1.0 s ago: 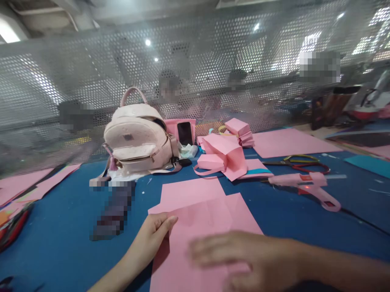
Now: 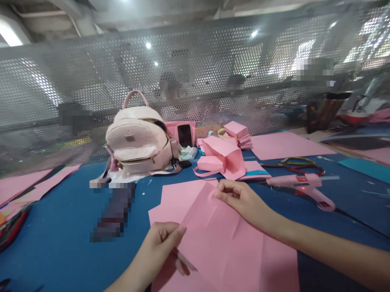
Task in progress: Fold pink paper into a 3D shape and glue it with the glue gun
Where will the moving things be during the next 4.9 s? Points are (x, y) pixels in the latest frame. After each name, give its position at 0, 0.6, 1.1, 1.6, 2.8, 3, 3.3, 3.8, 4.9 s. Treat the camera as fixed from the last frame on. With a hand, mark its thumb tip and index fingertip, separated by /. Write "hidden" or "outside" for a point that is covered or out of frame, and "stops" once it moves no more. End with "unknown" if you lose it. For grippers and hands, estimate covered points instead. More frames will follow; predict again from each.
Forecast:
creased pink paper sheet: (232, 247) (207, 249) (205, 246) (206, 248) (206, 248) (204, 248) (204, 251) (215, 263) (234, 226)
left hand: (190, 225)/(174, 246) (171, 204)/(165, 214) (169, 203)/(167, 210) (175, 209)/(170, 216) (175, 209)/(171, 216) (177, 211)/(172, 218) (178, 211)/(173, 218) (190, 226)/(185, 233) (192, 228)/(187, 238)
right hand: (211, 193)/(224, 202) (213, 190)/(227, 199) (212, 197)/(225, 201) (212, 198)/(220, 201) (210, 200)/(223, 204) (209, 205)/(219, 210) (210, 206)/(226, 213) (209, 229)/(228, 234) (239, 159)/(242, 172)

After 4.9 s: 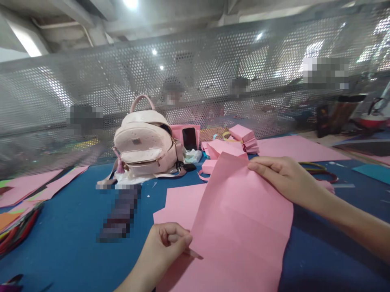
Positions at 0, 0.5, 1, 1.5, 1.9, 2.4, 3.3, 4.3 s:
creased pink paper sheet: (241, 234) (245, 232) (261, 277) outside (223, 260) (212, 243) (211, 233) (209, 233)
left hand: (197, 234)/(191, 244) (206, 255)/(197, 266) outside outside/(223, 285) outside/(205, 285) (195, 276)/(203, 272) (196, 253)/(198, 262) (184, 251)/(180, 264)
right hand: (245, 165)/(248, 178) (245, 167)/(249, 179) (227, 215)/(242, 226) (208, 243)/(206, 241) outside/(245, 281) (254, 264)/(261, 267) (244, 251)/(250, 262) (238, 245)/(251, 253)

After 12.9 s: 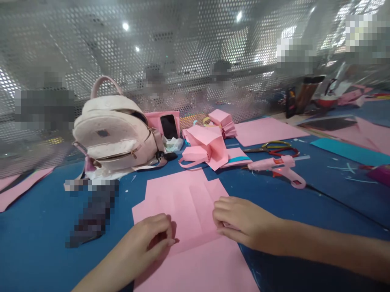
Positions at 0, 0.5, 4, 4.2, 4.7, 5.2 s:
creased pink paper sheet: (192, 217) (190, 217) (194, 210) stops
left hand: (173, 235)/(167, 246) (170, 238)/(170, 247) (199, 227)/(201, 224) (196, 226)/(188, 236) (192, 230)/(197, 234) (204, 227)/(208, 221)
right hand: (219, 227)/(224, 231) (214, 226)/(219, 230) (228, 213)/(232, 218) (228, 212)/(232, 219) (232, 215)/(235, 222) (231, 215)/(238, 223)

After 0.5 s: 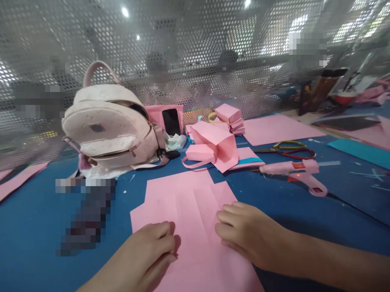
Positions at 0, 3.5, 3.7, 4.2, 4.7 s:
creased pink paper sheet: (195, 225) (200, 218) stops
left hand: (172, 251)/(172, 262) (207, 243)/(208, 235) (203, 240)/(194, 249) (198, 242)/(203, 246) (212, 242)/(216, 233)
right hand: (222, 238)/(228, 243) (238, 223)/(242, 229) (239, 222)/(243, 230) (241, 225)/(246, 234) (240, 225)/(249, 235)

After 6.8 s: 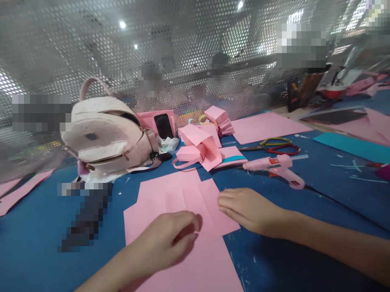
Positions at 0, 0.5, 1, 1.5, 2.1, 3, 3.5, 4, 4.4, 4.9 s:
creased pink paper sheet: (186, 214) (186, 217) (186, 207) (186, 213) (183, 227) (184, 231) (182, 233) (185, 233) stops
left hand: (191, 233)/(196, 240) (160, 242)/(162, 247) (153, 215)/(151, 221) (162, 222)/(157, 227) (196, 249)/(194, 256) (217, 278)/(222, 266) unknown
right hand: (221, 207)/(227, 217) (222, 216)/(237, 220) (221, 232)/(236, 233) (217, 231)/(231, 239) (217, 236)/(217, 243) (219, 238)/(218, 246) (221, 241)/(220, 248) (224, 229)/(235, 236) (222, 221)/(237, 231) (222, 230)/(234, 235)

